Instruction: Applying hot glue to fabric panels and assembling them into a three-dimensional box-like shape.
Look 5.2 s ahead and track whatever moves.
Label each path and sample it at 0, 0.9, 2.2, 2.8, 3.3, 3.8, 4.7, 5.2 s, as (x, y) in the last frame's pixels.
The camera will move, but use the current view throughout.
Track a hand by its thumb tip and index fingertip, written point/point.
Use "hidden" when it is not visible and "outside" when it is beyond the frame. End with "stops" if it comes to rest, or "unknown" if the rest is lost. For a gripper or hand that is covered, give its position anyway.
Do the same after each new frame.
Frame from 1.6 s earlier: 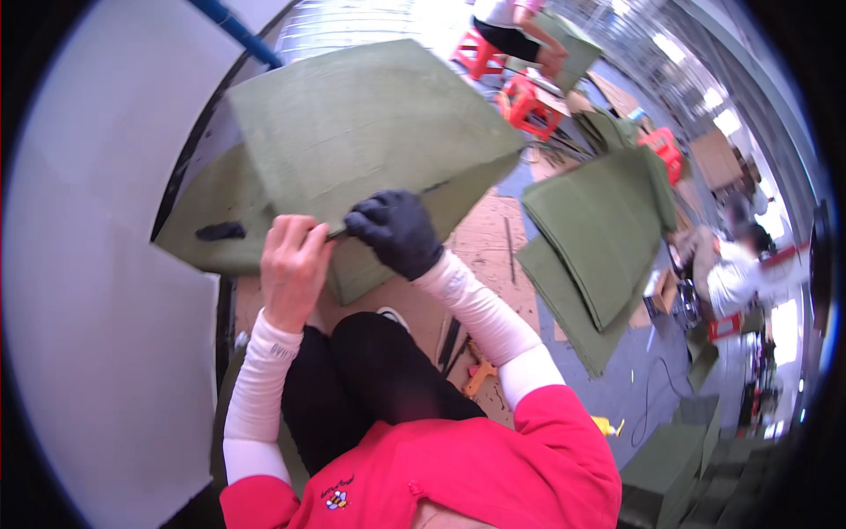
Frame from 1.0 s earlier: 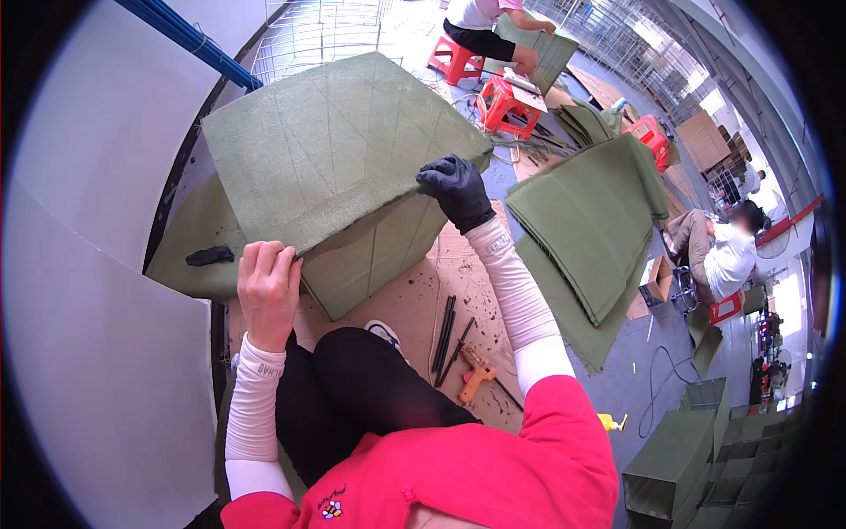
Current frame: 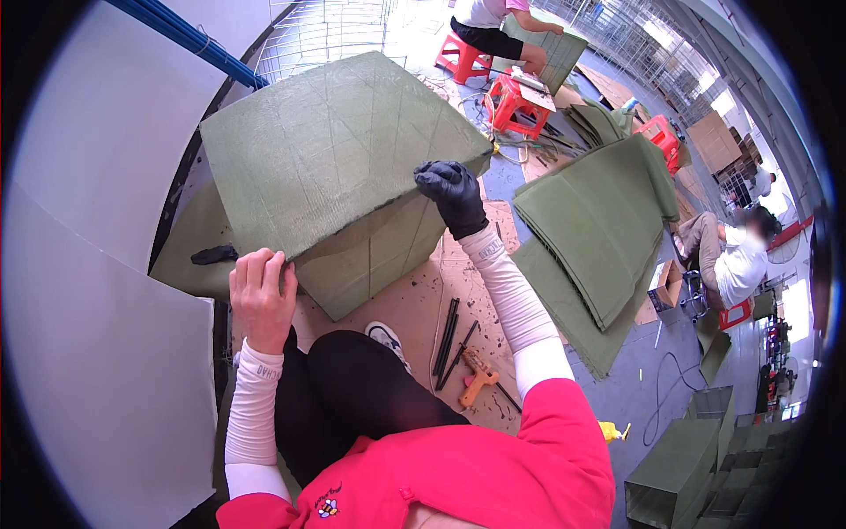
green fabric-covered wire box: (346, 179) (323, 183) (342, 165) stops
left hand: (282, 268)/(279, 256) (291, 269)/(273, 238) (399, 195)/(387, 163) (388, 199)/(386, 172) stops
right hand: (421, 187)/(421, 178) (284, 316)/(279, 233) (454, 191)/(474, 139) (453, 199)/(471, 137) (398, 213)/(411, 147) (419, 198)/(436, 140) (390, 209)/(401, 154) (415, 191)/(432, 143)

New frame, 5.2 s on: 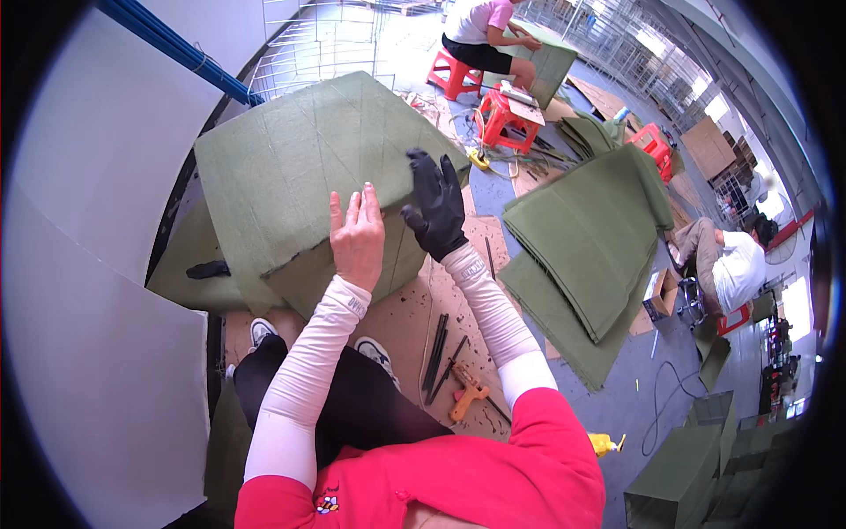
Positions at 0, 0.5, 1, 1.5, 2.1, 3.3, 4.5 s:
green fabric-covered wire box: (330, 185) (330, 187) (326, 187) (320, 191) (319, 199) (336, 189) (327, 199)
left hand: (373, 215)/(367, 186) (373, 214)/(368, 187) (371, 216)/(368, 186) (363, 247)/(335, 190) (293, 280)/(252, 231) (288, 272)/(253, 229) (287, 268)/(252, 229)
right hand: (398, 209)/(414, 162) (435, 186)/(451, 146) (378, 235)/(387, 177) (345, 223)/(349, 154) (269, 269)/(263, 174) (261, 266)/(277, 180) (260, 268)/(259, 200)

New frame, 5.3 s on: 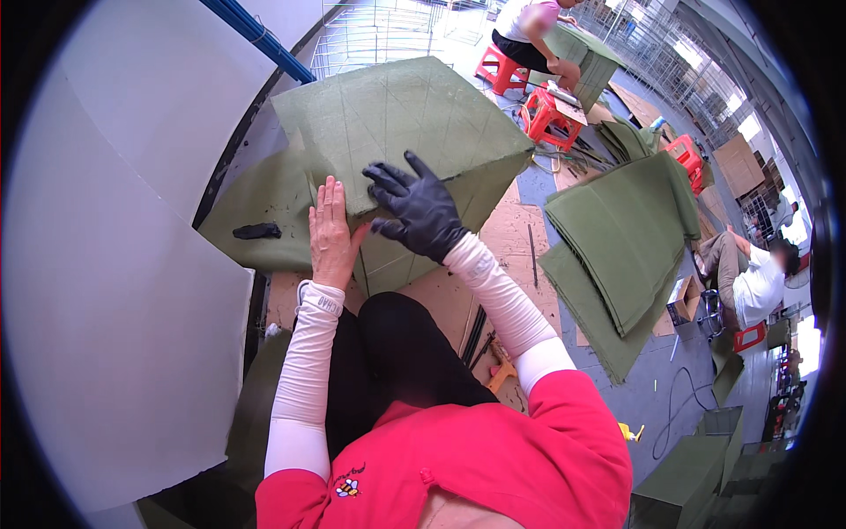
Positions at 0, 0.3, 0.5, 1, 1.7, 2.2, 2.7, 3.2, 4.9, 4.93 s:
green fabric-covered wire box: (403, 159) (401, 160) (391, 151) (386, 152) (385, 154) (385, 156) (386, 155) (389, 154) stops
left hand: (365, 225)/(338, 181) (364, 228)/(339, 180) (365, 237)/(341, 184) (369, 258)/(344, 198) (388, 222)/(387, 212) (390, 236)/(380, 214) (385, 236)/(382, 214) (388, 231)/(385, 216) (380, 219)/(375, 209) (383, 219)/(378, 209)
right hand: (377, 219)/(377, 168) (425, 176)/(412, 158) (427, 188)/(423, 180) (403, 228)/(401, 217) (427, 204)/(420, 196) (418, 206)/(417, 198) stops

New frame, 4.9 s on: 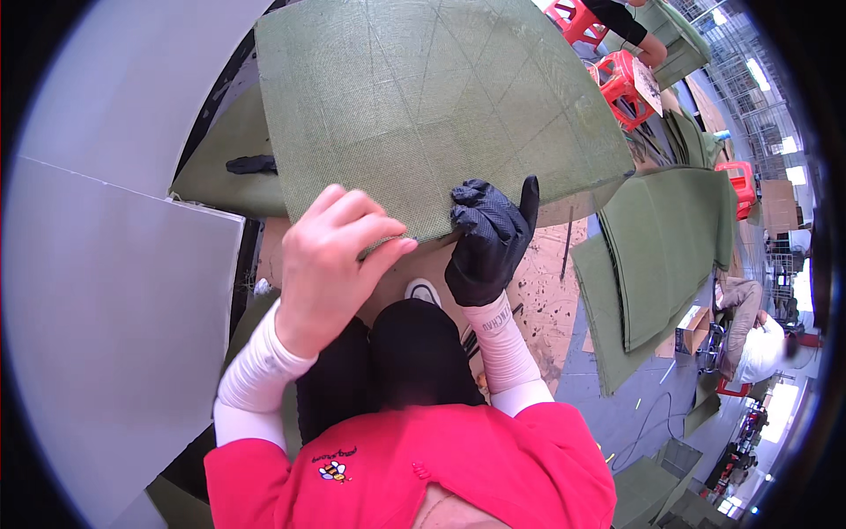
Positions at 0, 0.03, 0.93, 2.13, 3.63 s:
left hand: (399, 249)/(392, 237) (404, 247)/(397, 235) (400, 238)/(395, 230) (391, 275)/(383, 245) (405, 230)/(399, 224)

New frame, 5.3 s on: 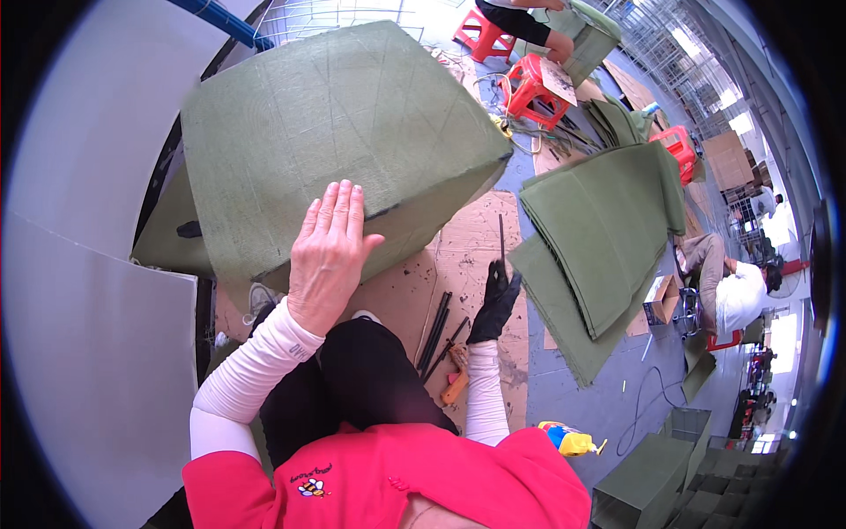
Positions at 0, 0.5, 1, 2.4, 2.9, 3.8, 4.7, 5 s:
green fabric-covered wire box: (341, 159) (367, 152) (361, 173) (353, 177) (353, 177) (353, 177) (353, 177) (343, 172)
orange hot glue gun: (457, 374) (470, 369) (460, 372) (465, 379) (550, 348) (580, 351) (524, 303) (480, 283)
left hand: (366, 232)/(360, 186) (426, 198)/(428, 138) (405, 193)/(416, 136) (450, 317)/(482, 272) (500, 376)/(480, 359) (506, 355)/(477, 346) (404, 256)/(402, 245) (392, 209)/(410, 191)
right hand: (516, 287)/(514, 266) (461, 365)/(458, 364) (420, 358)/(421, 357) (447, 365)/(459, 360) (509, 336)/(535, 325) (517, 329)/(508, 313) (486, 318)/(482, 282) (452, 306)/(447, 269)

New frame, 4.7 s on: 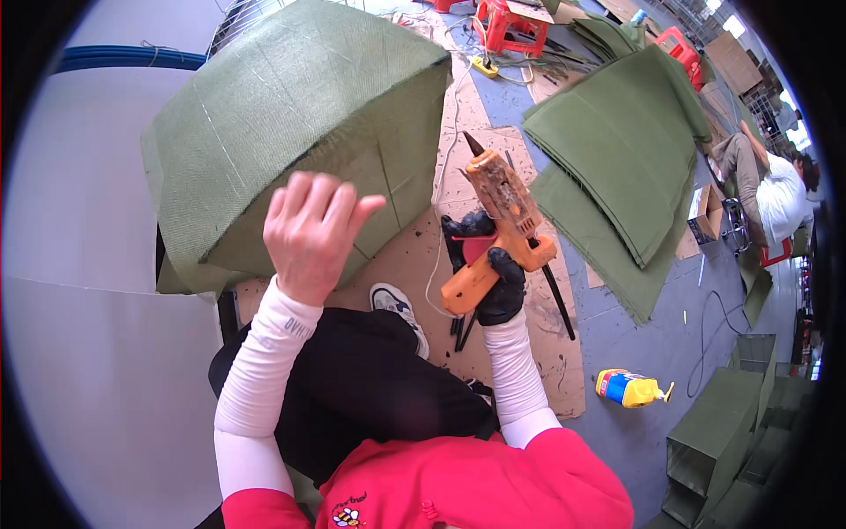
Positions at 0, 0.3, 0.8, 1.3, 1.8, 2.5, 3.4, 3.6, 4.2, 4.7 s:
green fabric-covered wire box: (301, 145) (298, 144) (295, 149) (309, 176) (300, 192) (288, 193) (280, 195) (285, 196) (280, 196) (275, 198)
orange hot glue gun: (505, 218) (457, 216) (409, 206) (433, 186) (412, 175) (385, 185) (376, 197) (378, 198) (390, 192) (368, 202)
left hand: (359, 203)/(347, 190) (336, 158)/(343, 131) (341, 170)/(344, 148) (376, 105)/(367, 89) (377, 86)/(341, 91) (364, 87)/(344, 97) (361, 85)/(349, 88) (379, 93)/(365, 88) (353, 82)/(341, 86) (359, 83)/(343, 85)
right hand: (493, 257)/(482, 218) (450, 252)/(437, 211) (404, 242)/(382, 202) (422, 222)/(411, 187) (405, 223)/(393, 208) (358, 243)/(355, 209) (351, 231)/(342, 208) (352, 234)/(344, 211) (360, 221)/(357, 199) (342, 243)/(336, 220)

